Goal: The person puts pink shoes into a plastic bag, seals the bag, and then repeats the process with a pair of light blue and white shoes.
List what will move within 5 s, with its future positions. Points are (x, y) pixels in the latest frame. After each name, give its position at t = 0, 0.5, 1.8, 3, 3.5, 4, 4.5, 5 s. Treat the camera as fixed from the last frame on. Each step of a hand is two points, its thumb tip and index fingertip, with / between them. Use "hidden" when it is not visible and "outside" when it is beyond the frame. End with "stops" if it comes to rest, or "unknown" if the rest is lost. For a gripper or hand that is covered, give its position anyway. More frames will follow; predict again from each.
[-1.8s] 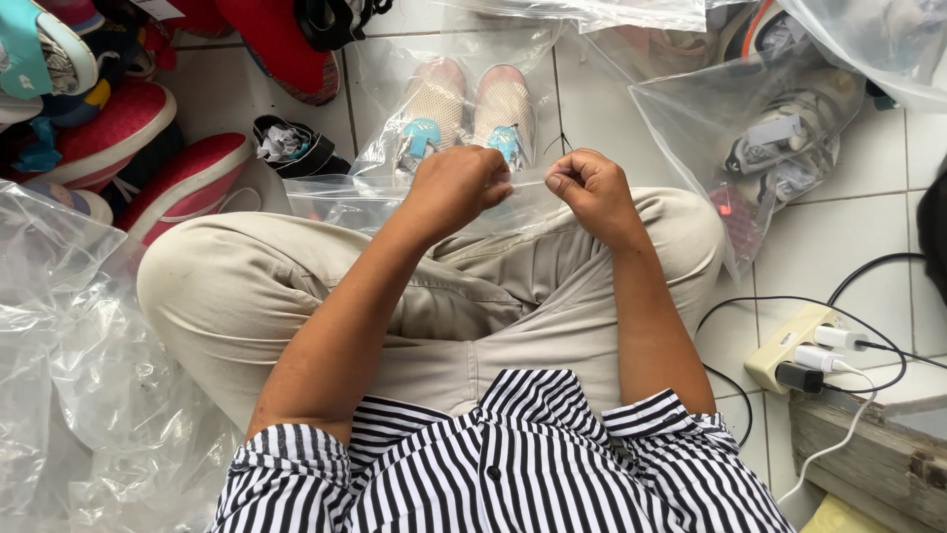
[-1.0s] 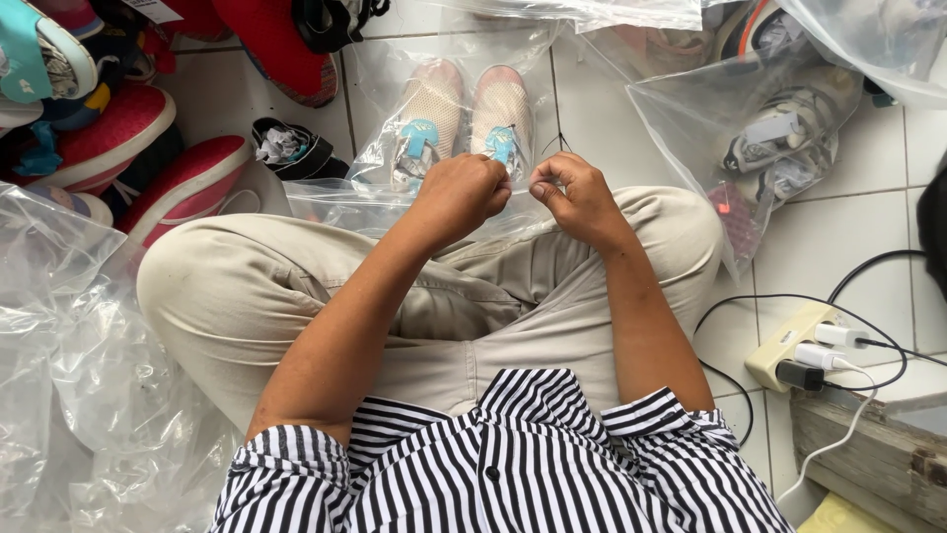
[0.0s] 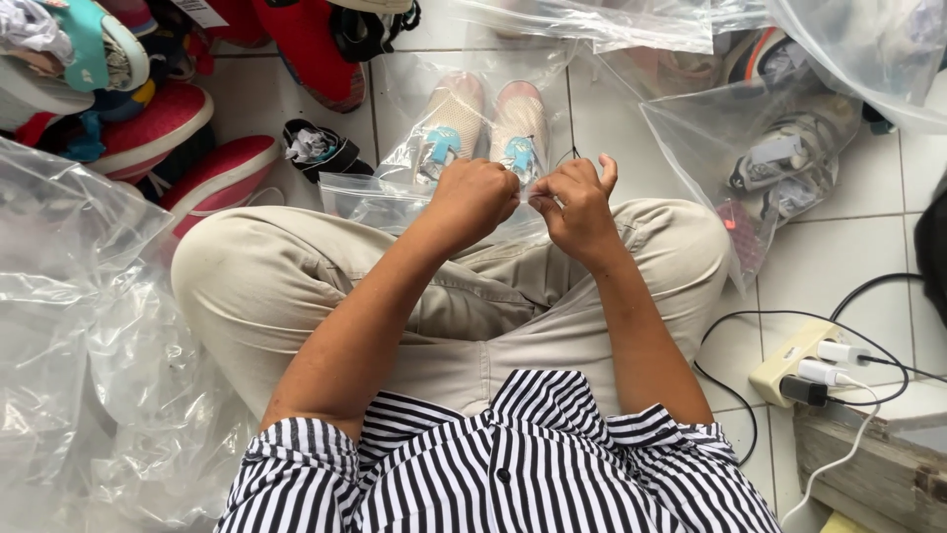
left hand: (509, 201)/(503, 199) (490, 204)/(487, 191) (490, 214)/(485, 213) (472, 213)/(469, 200) (472, 206)/(468, 203) (474, 204)/(470, 196) (454, 202)/(454, 198) (455, 195)/(455, 195)
right hand: (528, 199)/(534, 197) (536, 199)/(542, 200) (505, 208)/(511, 206) (512, 204)/(516, 201) (483, 204)/(487, 202) (484, 199)/(493, 198) (471, 197)/(474, 195) (474, 192)/(479, 194)

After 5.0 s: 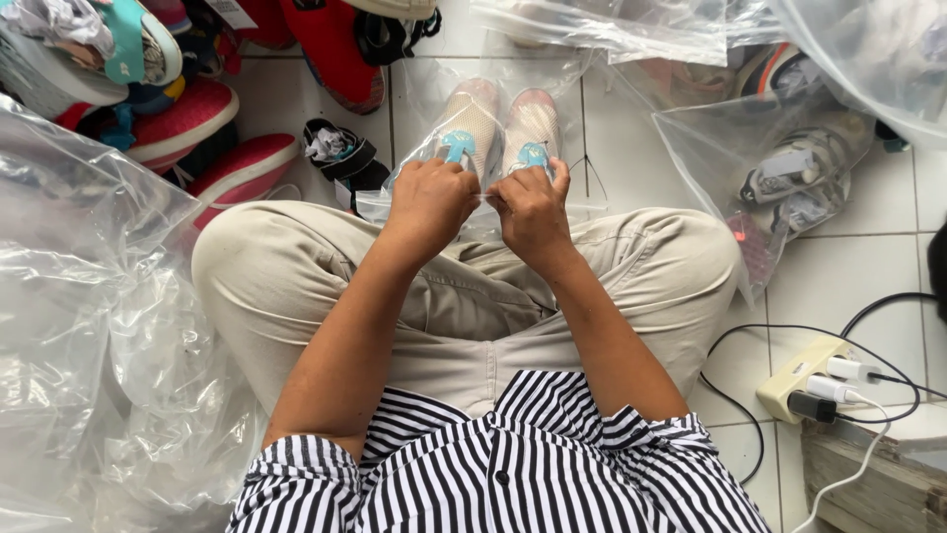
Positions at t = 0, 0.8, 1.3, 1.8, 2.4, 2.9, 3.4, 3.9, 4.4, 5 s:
left hand: (469, 197)/(468, 197) (451, 197)/(454, 194) (429, 200)/(428, 193) stops
right hand: (487, 194)/(492, 197) (469, 196)/(477, 197) (469, 202)/(472, 188) (452, 196)/(459, 194) stops

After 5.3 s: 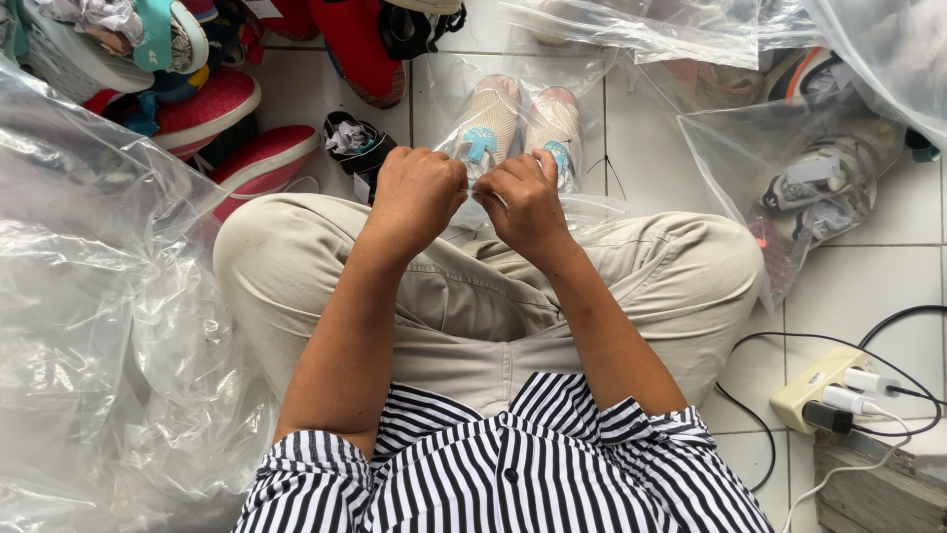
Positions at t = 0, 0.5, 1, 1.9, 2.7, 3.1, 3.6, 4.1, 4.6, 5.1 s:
left hand: (460, 195)/(456, 191) (460, 196)/(457, 192) (458, 197)/(457, 192) (451, 199)/(453, 184) (447, 185)/(450, 182) (432, 192)/(424, 185) (436, 185)/(429, 181) (435, 180)/(433, 179) (427, 187)/(420, 179) (429, 187)/(421, 181)
right hand: (472, 194)/(478, 192) (473, 193)/(479, 192) (472, 192)/(479, 192) (478, 186)/(482, 186) (464, 188)/(472, 184) (454, 190)/(455, 176) (448, 184)/(451, 174) (449, 184)/(452, 175) (445, 189)/(446, 173) (440, 182)/(448, 177)

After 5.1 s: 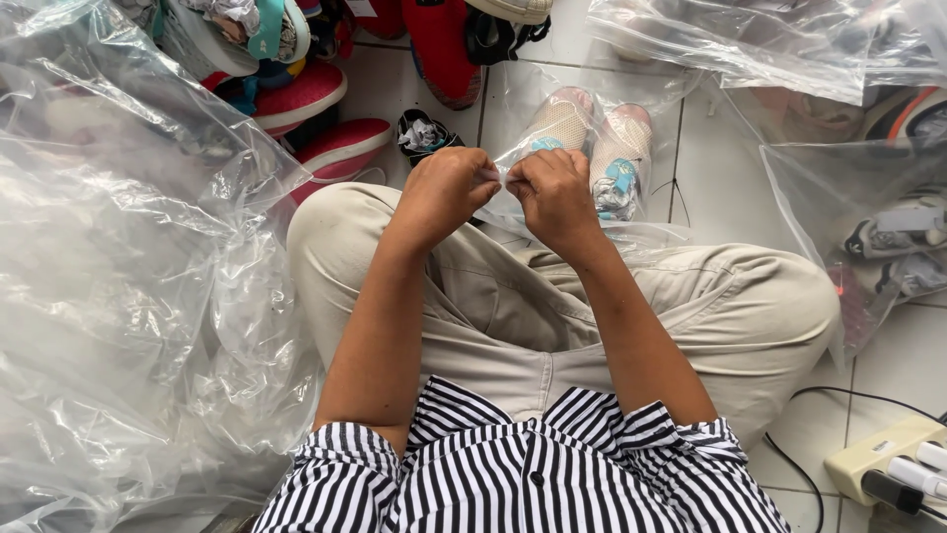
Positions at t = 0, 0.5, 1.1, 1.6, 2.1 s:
right hand: (505, 184)/(513, 180) (504, 188)/(511, 182) (488, 178)/(494, 174) (489, 186)/(500, 180) (494, 189)/(508, 186)

